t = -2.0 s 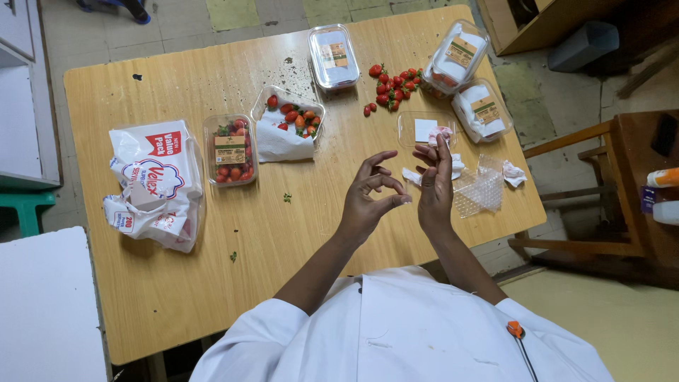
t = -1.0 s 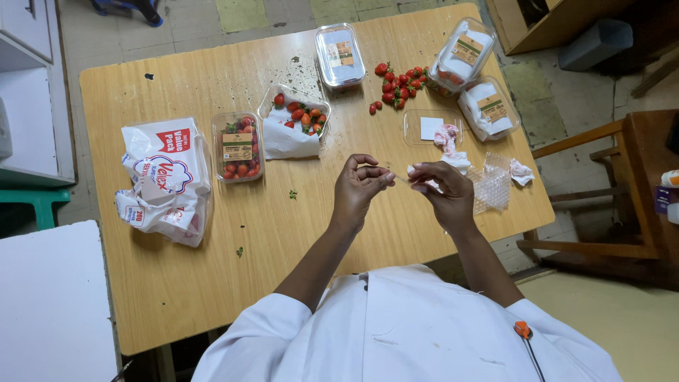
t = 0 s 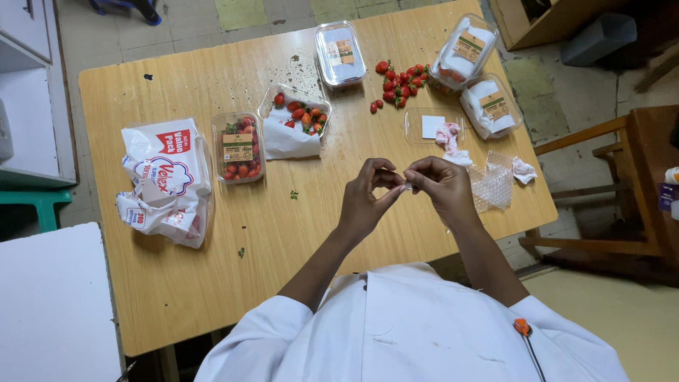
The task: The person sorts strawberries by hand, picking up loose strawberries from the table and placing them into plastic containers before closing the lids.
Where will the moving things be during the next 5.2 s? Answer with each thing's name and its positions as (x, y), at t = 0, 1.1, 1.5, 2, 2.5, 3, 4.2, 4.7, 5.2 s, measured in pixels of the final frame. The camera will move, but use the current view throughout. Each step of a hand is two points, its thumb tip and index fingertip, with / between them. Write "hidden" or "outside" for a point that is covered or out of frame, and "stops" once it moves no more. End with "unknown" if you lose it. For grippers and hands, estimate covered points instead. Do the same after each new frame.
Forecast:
crumpled white paper towel: (458, 158) (458, 158) (458, 158) (439, 169) (302, 211) (356, 150) (411, 193) (447, 197) (447, 197)
pink-stained twisted tissue: (448, 135) (448, 135) (448, 135) (448, 135) (448, 135) (448, 135) (448, 135) (448, 135) (376, 164)
paper-lined strawberry punnet with rumpled liner: (490, 107) (490, 107) (490, 107) (490, 107) (490, 107) (490, 107) (490, 107) (489, 110) (413, 177)
small strip of clear tape: (407, 186) (256, 254) (221, 269) (212, 265) stops
left hand: (404, 188)/(394, 170) (215, 267)/(207, 251) (216, 274)/(210, 271) (202, 284)/(194, 268) (200, 293)/(174, 292) (201, 307)/(176, 307) (275, 264)/(268, 254) (321, 237)/(321, 228) (365, 214)/(362, 196)
right hand: (402, 176)/(406, 173) (414, 192)/(408, 190) (478, 151)/(476, 143) (449, 163)/(456, 161) (326, 241)/(310, 237) (359, 156)/(359, 158) (399, 224)/(389, 208) (502, 128)/(498, 135) (441, 204)/(440, 205)

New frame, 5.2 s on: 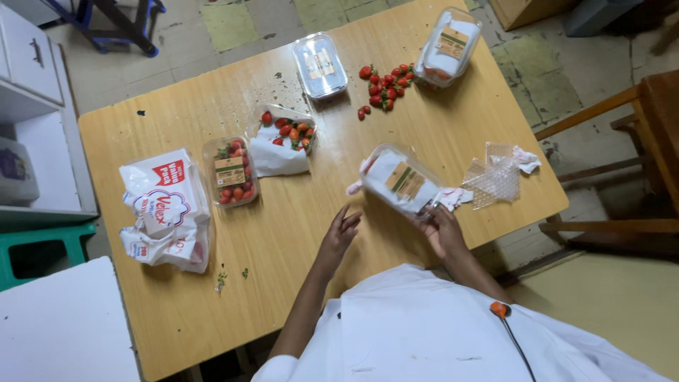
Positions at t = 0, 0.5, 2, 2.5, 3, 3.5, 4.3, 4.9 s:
pink-stained twisted tissue: (363, 173) (279, 215) stops
loose clear plastic lid with label: hidden hidden (328, 117) (356, 67) stops
paper-lined strawberry punnet with rumpled liner: (401, 183) (384, 190) (451, 182) (470, 126) (473, 117) stops
paper-lined strawberry punnet: (450, 45) (450, 45) (450, 45) (450, 45) (450, 45) (424, 117) (369, 239) (354, 244)
clear punnet lid with brown label: (451, 42) (451, 42) (451, 42) (451, 42) (451, 42) (424, 117) (376, 243) (366, 246)
white paper liner sheet: (445, 59) (445, 59) (445, 59) (445, 59) (445, 59) (425, 136) (354, 240) (339, 244)
left hand: (353, 226)/(352, 207) (377, 226)/(365, 210) (295, 129)/(294, 127) (301, 93)/(282, 97) (427, 106)/(426, 103) (380, 121)/(398, 117) (350, 207)/(369, 210) (349, 209)/(363, 205)
right hand: (436, 204)/(435, 205) (417, 210)/(421, 214) (465, 212)/(464, 214) (466, 154)/(468, 158) (457, 97)/(466, 88) (455, 136)/(457, 143) (384, 208)/(385, 193) (361, 226)/(353, 209)

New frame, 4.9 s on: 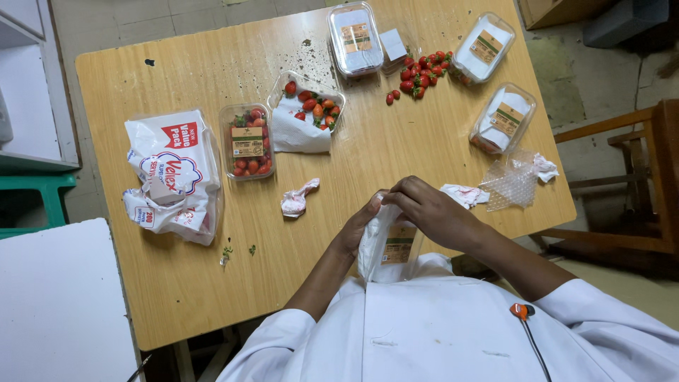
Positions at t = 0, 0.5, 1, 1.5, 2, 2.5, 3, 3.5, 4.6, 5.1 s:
paper-lined strawberry punnet: (390, 242) (386, 236) (361, 203) (378, 165) stops
clear punnet lid with brown label: (397, 243) (397, 240) (506, 125) (513, 116) stops
white paper liner sheet: (375, 240) (376, 235) (359, 205) (379, 161) (406, 154) stops
open clear tub with strawberries and paper: (304, 112) (304, 112) (304, 112) (304, 112) (304, 112) (312, 115) (324, 135) (335, 192) (327, 199) (332, 196)
handful of strawberries: (314, 106) (314, 106) (314, 106) (314, 106) (314, 106) (314, 106) (329, 139) (340, 196) (383, 156) (381, 157)
large red strawberry: (291, 88) (291, 88) (291, 88) (291, 88) (291, 88) (301, 91) (307, 112) (334, 167) (317, 174) (325, 167)
left hand: (378, 201)/(393, 199) (374, 202)/(391, 200) (327, 187)/(343, 180) (362, 164)/(345, 146) (349, 155)/(335, 149) (304, 132)/(302, 137) (319, 159)/(313, 152) (333, 206)/(329, 195) (318, 213)/(313, 202) (319, 215)/(316, 203)
right hand: (395, 223)/(388, 203) (403, 212)/(407, 204) (513, 138)/(522, 128) (378, 194)/(377, 176) (437, 168)/(437, 163) (389, 176)/(383, 166) (350, 158)/(339, 155) (342, 201)/(333, 195) (393, 163)/(390, 156) (365, 183)/(362, 182)

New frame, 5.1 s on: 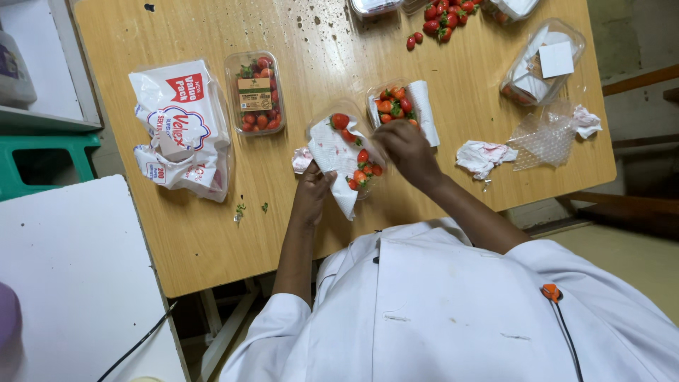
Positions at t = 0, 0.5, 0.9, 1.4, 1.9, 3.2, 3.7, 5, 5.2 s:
paper-lined strawberry punnet: (397, 115) (397, 115) (397, 115) (397, 115) (397, 115) (399, 127) (399, 127) (397, 139) (396, 138)
clear punnet lid with brown label: (556, 59) (556, 59) (556, 59) (556, 59) (558, 62) (400, 126) (400, 124) (395, 138) (394, 137)
white paper liner sheet: (424, 111) (424, 111) (424, 111) (410, 114) (409, 103) (405, 146) (397, 153) (418, 133) (417, 130)
open clear tub with strawberries and paper: (346, 152) (360, 171) (321, 102) (313, 55) stops
large red strawberry: (339, 121) (364, 155) (397, 143) hidden hidden hidden hidden hidden hidden
left hand: (332, 172)/(329, 159) (351, 187)/(350, 172) (312, 124)/(307, 114) (305, 65)/(301, 60) (423, 155)/(425, 120) (392, 159)/(388, 134) (406, 121)/(401, 94) (367, 162)/(362, 164) (369, 161)/(364, 162)
right hand: (382, 138)/(379, 137) (370, 157)/(371, 148) (423, 129)/(431, 114) (407, 147)/(407, 139) (499, 98)/(508, 84) (426, 136)/(423, 119) (404, 134)/(408, 111) (434, 147)/(434, 147) (433, 137)/(433, 135)

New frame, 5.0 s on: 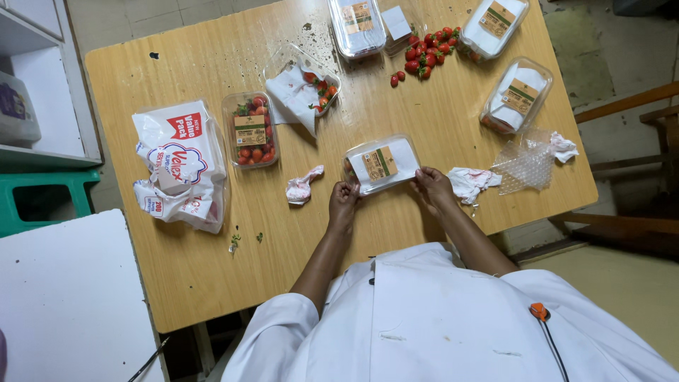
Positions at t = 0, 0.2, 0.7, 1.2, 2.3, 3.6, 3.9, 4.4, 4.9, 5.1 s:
loose clear plastic lid with label: (397, 23) (397, 23) (397, 23) (397, 23) (475, 21) (447, 102) stops
paper-lined strawberry punnet: (383, 164) (382, 163) (383, 161) (380, 163) outside (361, 3) stops
clear punnet lid with brown label: (381, 163) (380, 162) (381, 160) (378, 162) outside outside stops
white paper liner sheet: (401, 158) (400, 154) (403, 153) (399, 156) outside (363, 14) stops
paper-lined strawberry punnet: (493, 23) (493, 23) (493, 23) (493, 23) (493, 23) (404, 144) (390, 202) (394, 215) (395, 222) (394, 202)
small strip of clear tape: hidden hidden hidden hidden hidden hidden hidden (424, 183) (434, 194) (423, 162)
left hand: (356, 187)/(351, 190) (358, 186)/(353, 187) (363, 180)/(338, 163) (343, 149)/(346, 152) (335, 20)/(335, 34) (381, 147)/(368, 129) (387, 189)/(382, 147) (392, 207)/(400, 165) (395, 215)/(411, 181) (396, 191)/(401, 163)
right hand: (420, 172)/(421, 172) (419, 162)/(419, 160) (422, 157)/(420, 152) (397, 125)/(395, 128) (457, 74)/(484, 47) (434, 156)/(439, 159) (434, 147)/(428, 139) (429, 190)/(424, 176) (438, 218)/(442, 208) (420, 181)/(418, 174)

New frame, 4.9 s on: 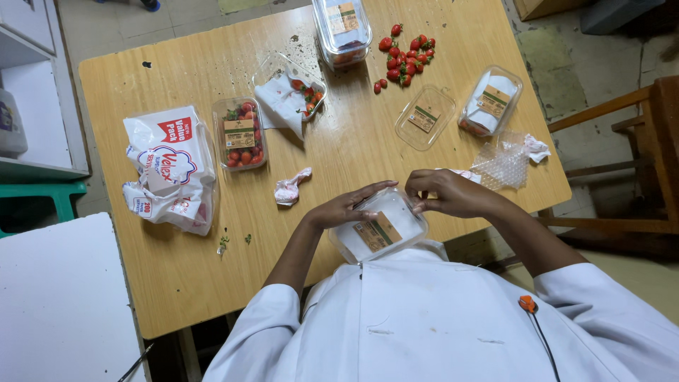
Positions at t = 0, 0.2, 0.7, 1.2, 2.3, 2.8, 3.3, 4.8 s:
paper-lined strawberry punnet: (378, 227) (378, 209) (361, 166) (365, 159) (364, 155) (352, 151) (352, 151) (364, 152)
small strip of clear tape: (412, 199) (403, 170) (409, 171) (392, 169) (409, 142) (394, 147) (383, 171) (206, 250)
left hand: (376, 219)/(392, 188) (378, 198)/(383, 172) (343, 163)/(330, 161) (352, 161)/(350, 166) (370, 164)/(336, 147) (378, 158)/(375, 155) (381, 176)/(375, 169) (189, 267)/(195, 266)
right hand: (416, 221)/(420, 212) (400, 188)/(399, 181) (398, 173)/(404, 169) (385, 169)/(405, 159) (415, 143)/(422, 134) (397, 151)/(397, 150) (384, 175)/(391, 158) (389, 174)/(396, 166)

